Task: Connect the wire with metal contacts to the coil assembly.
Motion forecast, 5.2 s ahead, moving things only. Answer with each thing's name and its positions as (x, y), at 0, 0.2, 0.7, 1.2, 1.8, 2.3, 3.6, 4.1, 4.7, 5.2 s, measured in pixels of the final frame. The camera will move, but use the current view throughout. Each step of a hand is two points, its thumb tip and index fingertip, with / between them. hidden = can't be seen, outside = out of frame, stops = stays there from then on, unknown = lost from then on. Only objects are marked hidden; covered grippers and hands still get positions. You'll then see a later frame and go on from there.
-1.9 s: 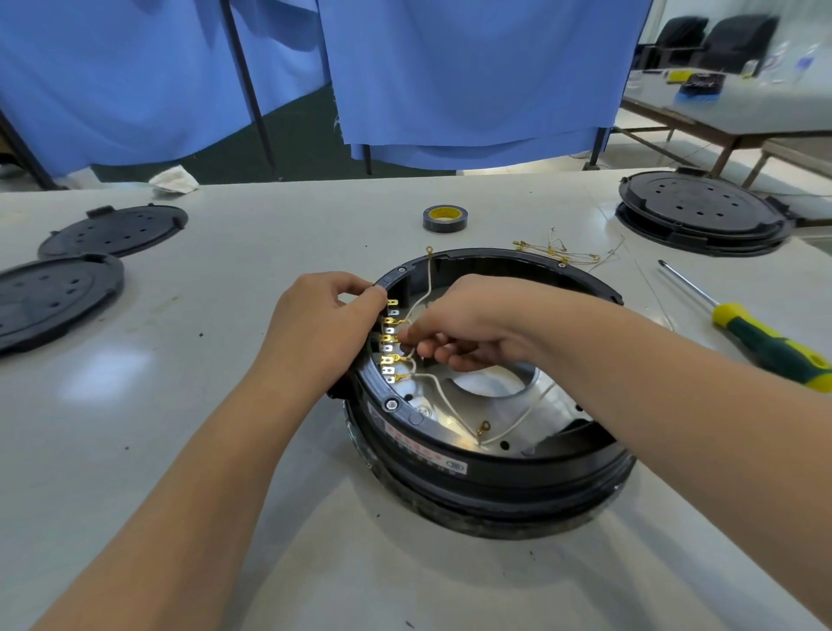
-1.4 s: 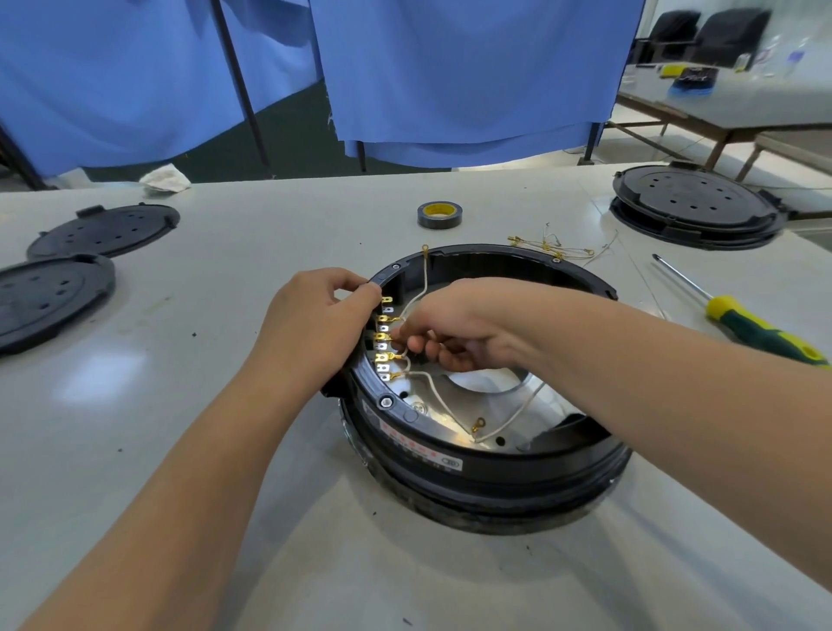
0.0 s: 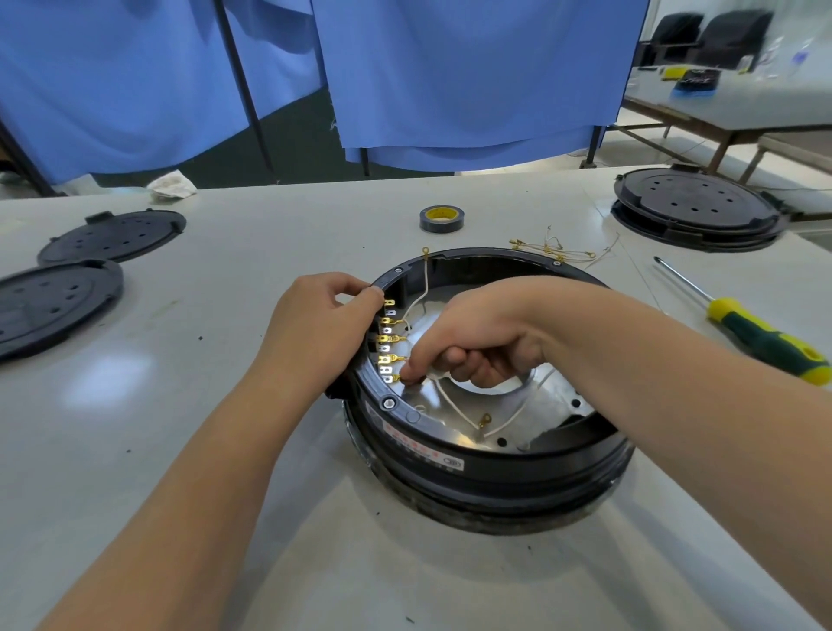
white wire with brass contacts: (484, 429) (492, 414) (496, 396) (498, 397) (487, 433) (492, 434) (513, 440) (514, 443) (507, 441) (502, 439)
left hand: (376, 288)/(383, 303) (376, 287)/(383, 302) (377, 287)/(384, 299) (375, 289)/(382, 303) (374, 289)/(383, 305) (375, 289)/(384, 304) (389, 291)/(373, 278) (386, 291)/(375, 278) (383, 293)/(378, 291) (390, 298)/(367, 314)
right hand: (400, 379)/(418, 384) (405, 379)/(446, 357) (414, 374)/(437, 365) (411, 373)/(427, 373) (409, 380)/(430, 375) (412, 381)/(420, 382) (396, 382)/(404, 383) (389, 378)/(405, 386) (385, 369)/(410, 369) (405, 376)/(409, 385)

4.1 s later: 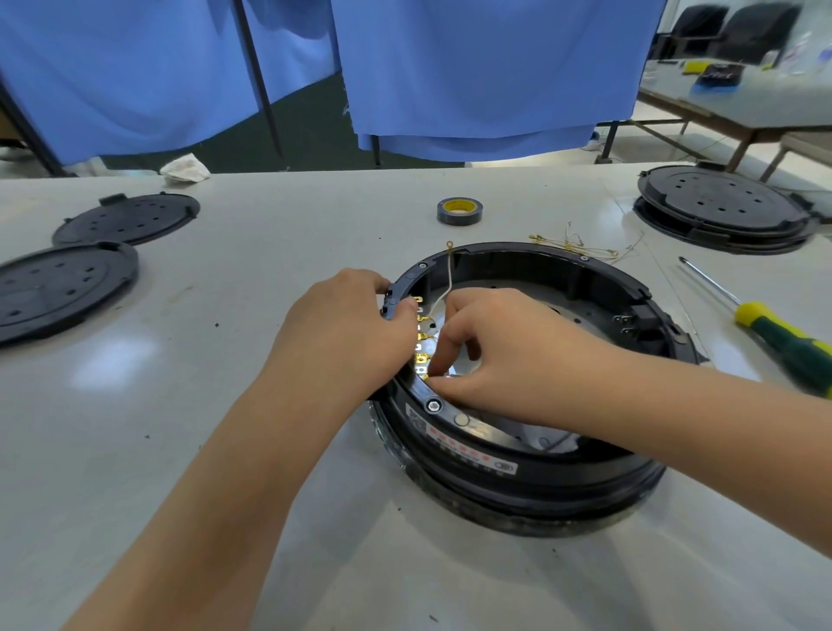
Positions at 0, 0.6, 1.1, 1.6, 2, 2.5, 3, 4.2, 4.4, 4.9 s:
round black coil housing: (525, 384) (525, 384) (527, 386) (530, 385) (529, 386) (499, 381) (506, 381) (486, 382) stops
white wire with brass contacts: (541, 445) (533, 442) (527, 439) (523, 441) (520, 443) (516, 445) (527, 439) (466, 450) stops
left hand: (410, 285)/(397, 271) (406, 286)/(399, 284) (414, 292)/(388, 307) (407, 293)/(381, 274) (406, 294)/(385, 281) (391, 293)/(377, 273) (574, 357)/(558, 360) (583, 346)/(581, 331) (581, 333)/(589, 336) (588, 336)/(590, 356)
right hand: (414, 374)/(428, 383) (409, 364)/(433, 365) (429, 372)/(432, 381) (437, 371)/(455, 386) (430, 368)/(451, 387) (534, 357)/(517, 347) (620, 427)/(601, 401) (647, 291)/(610, 272) (633, 303)/(607, 274) (633, 314)/(605, 277)

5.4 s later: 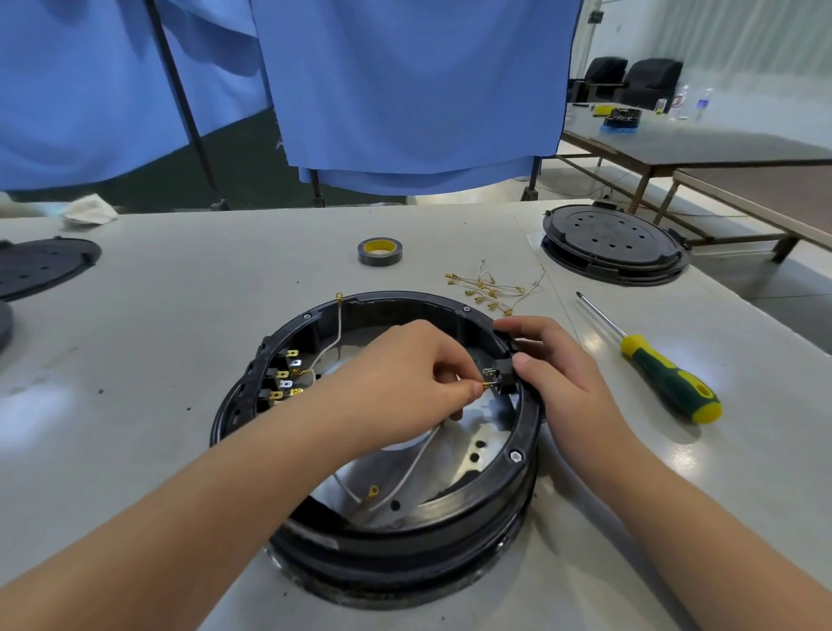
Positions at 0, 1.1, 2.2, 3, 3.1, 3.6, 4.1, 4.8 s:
white wire with brass contacts: (491, 298) (491, 298) (496, 302) (496, 284) (491, 278) (380, 268) (352, 318) (358, 379)
left hand: (484, 378)/(489, 394) (437, 354)/(439, 371) (347, 305)/(348, 285) (347, 307)/(349, 285) (346, 308)/(350, 284) (350, 284)/(348, 263) (328, 313)/(347, 305) (287, 318)/(263, 342)
right hand: (517, 362)/(490, 326) (516, 337)/(501, 322) (513, 306)/(509, 307) (505, 259)/(492, 255) (503, 248)/(485, 243) (389, 256)/(373, 267) (358, 282)/(338, 299) (337, 332)/(334, 343)

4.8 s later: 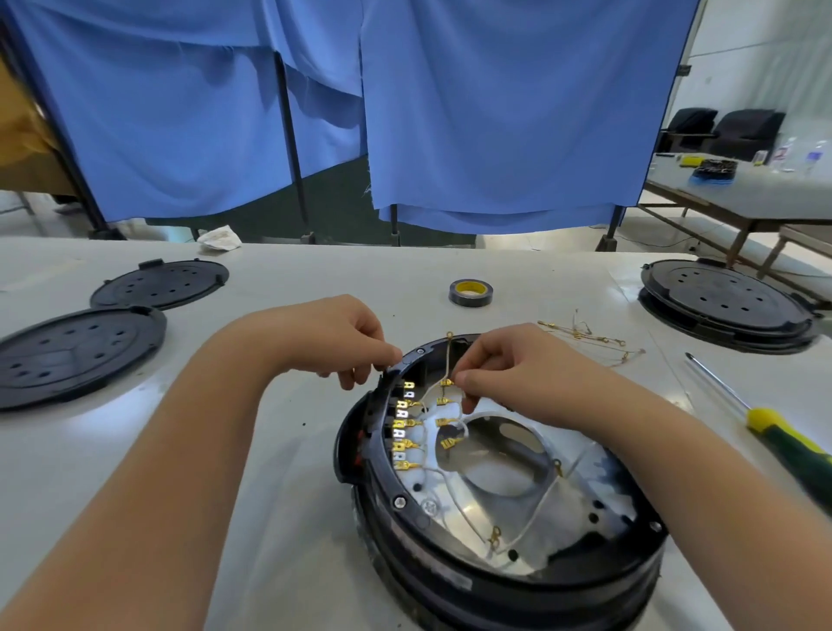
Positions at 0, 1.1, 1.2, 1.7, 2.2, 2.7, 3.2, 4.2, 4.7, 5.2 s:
white wire with brass contacts: (465, 419) (431, 427) (431, 428) (428, 427) (431, 430) (427, 428) (425, 430) (433, 440) stops
left hand: (402, 352)/(379, 372) (408, 364)/(388, 379) (408, 364)/(388, 379) (407, 364)/(387, 380) (407, 365)/(369, 392) (409, 364)/(372, 395) (408, 367)/(370, 394) (404, 388)/(368, 396) stops
right hand: (452, 371)/(449, 381) (422, 400)/(420, 407) (421, 400)/(419, 405) (419, 398)/(420, 403) (415, 396)/(418, 399) (409, 391)/(410, 401) (415, 389)/(429, 389) (421, 408)/(411, 422) (413, 417)/(414, 421) (407, 411)/(415, 421)

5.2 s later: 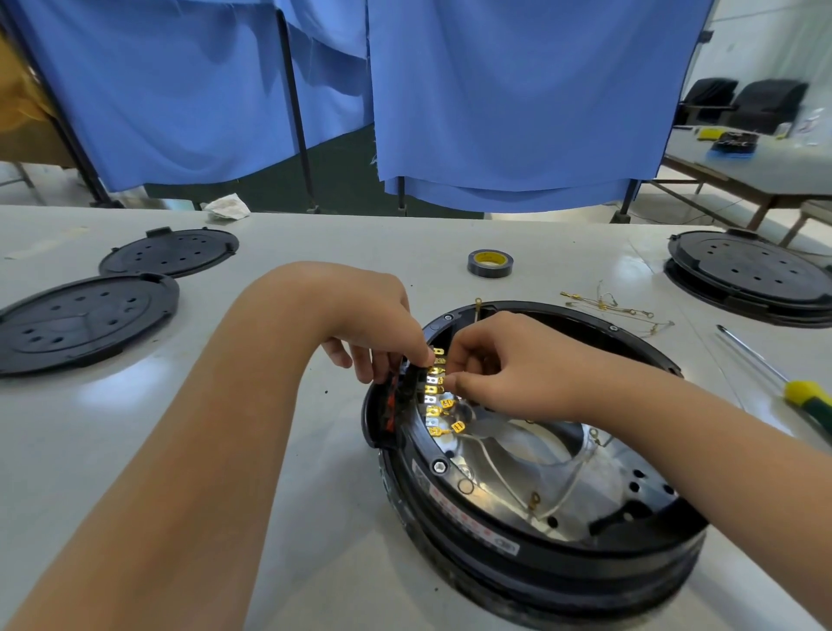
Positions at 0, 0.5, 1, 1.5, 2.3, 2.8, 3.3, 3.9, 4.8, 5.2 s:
white wire with brass contacts: (464, 409) (462, 409) (458, 412) (457, 411) (465, 420) (468, 423) stops
left hand: (435, 353)/(400, 361) (435, 353)/(398, 363) (433, 356)/(392, 362) (434, 356)/(394, 366) (433, 355)/(394, 365) (433, 356)/(394, 366) (433, 356)/(394, 366) (432, 356)/(395, 366) (433, 356)/(394, 366) (436, 354)/(385, 382)
right hand: (438, 378)/(447, 388) (438, 380)/(447, 387) (436, 379)/(454, 391) (434, 376)/(441, 372) (456, 398)/(445, 412) (438, 408)/(446, 409) (429, 406)/(434, 404) (437, 407)/(446, 407) (436, 404)/(442, 406) (434, 400)/(441, 405)

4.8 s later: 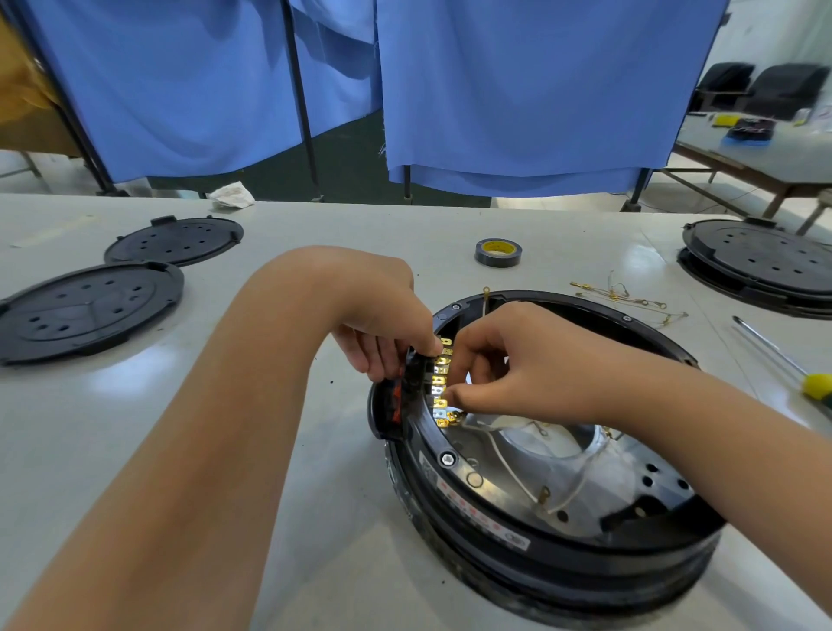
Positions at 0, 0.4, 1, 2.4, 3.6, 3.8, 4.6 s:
white wire with brass contacts: (474, 418) (476, 419) (477, 419) (464, 414) (454, 407) (452, 408) (448, 403)
left hand: (441, 346)/(401, 356) (444, 344)/(391, 372) (443, 341)/(392, 376) (441, 342)/(391, 375) (451, 364)/(390, 407) (447, 364)/(386, 408) (433, 362)/(382, 415)
right hand: (444, 395)/(450, 397) (442, 392)/(449, 396) (440, 387)/(449, 395) (447, 437)/(459, 426) (433, 427)/(464, 421) (435, 429)/(462, 420) (433, 413)/(462, 423)

